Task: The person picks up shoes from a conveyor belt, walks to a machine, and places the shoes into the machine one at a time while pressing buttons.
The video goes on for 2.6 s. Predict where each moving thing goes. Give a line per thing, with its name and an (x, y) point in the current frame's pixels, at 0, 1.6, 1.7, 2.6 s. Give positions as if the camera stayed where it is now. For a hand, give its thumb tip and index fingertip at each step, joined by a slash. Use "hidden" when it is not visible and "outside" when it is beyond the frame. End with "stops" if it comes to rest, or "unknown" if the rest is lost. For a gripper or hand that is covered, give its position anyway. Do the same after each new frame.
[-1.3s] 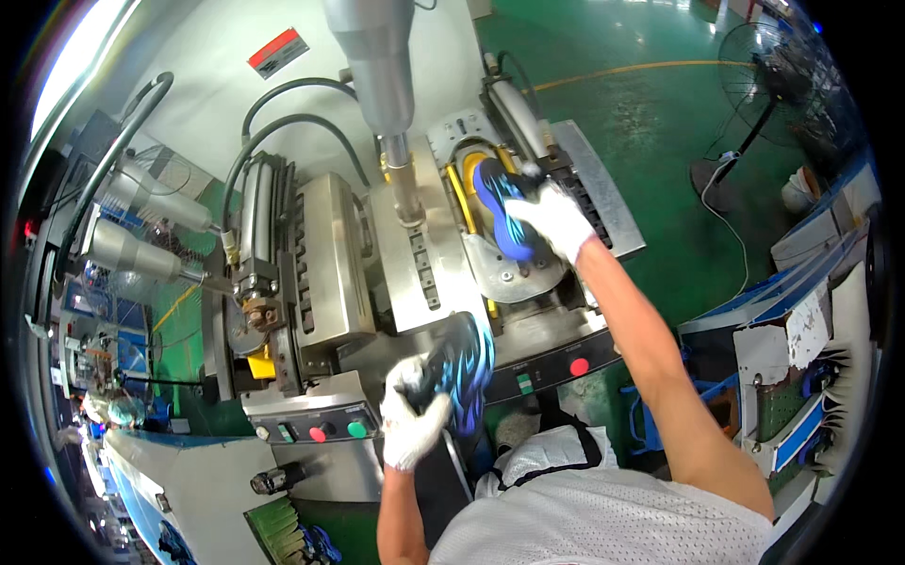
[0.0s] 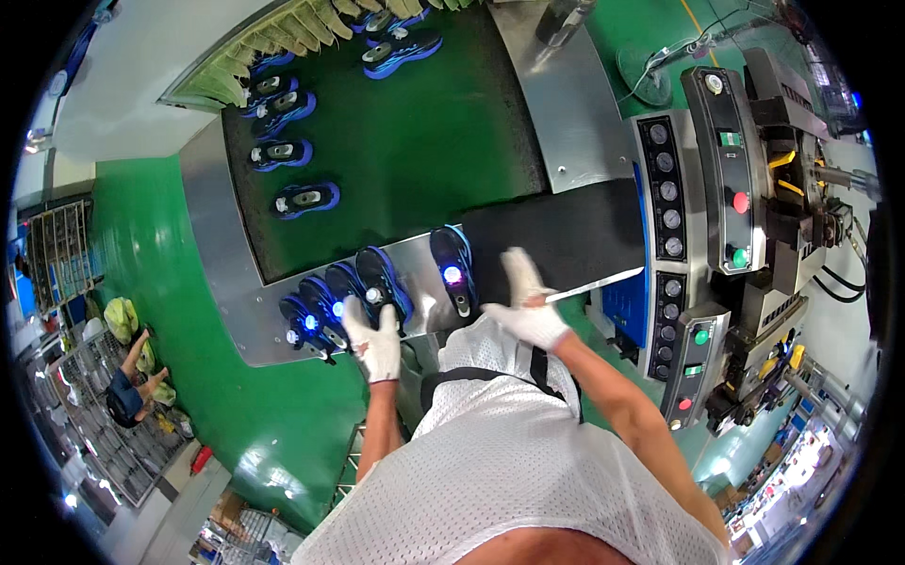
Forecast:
black and blue sneaker: (382, 284) (585, 542) (589, 543) hidden
black and blue sneaker: (452, 271) (522, 550) (529, 555) hidden
black and blue sneaker: (305, 199) hidden hidden (309, 218)
left hand: (388, 310)/(352, 298) (577, 543)/(592, 541) (581, 540)/(597, 538) (302, 212)/(278, 212)
right hand: (496, 306)/(515, 258) (529, 554)/(516, 560) (536, 557)/outside (593, 345)/(601, 340)

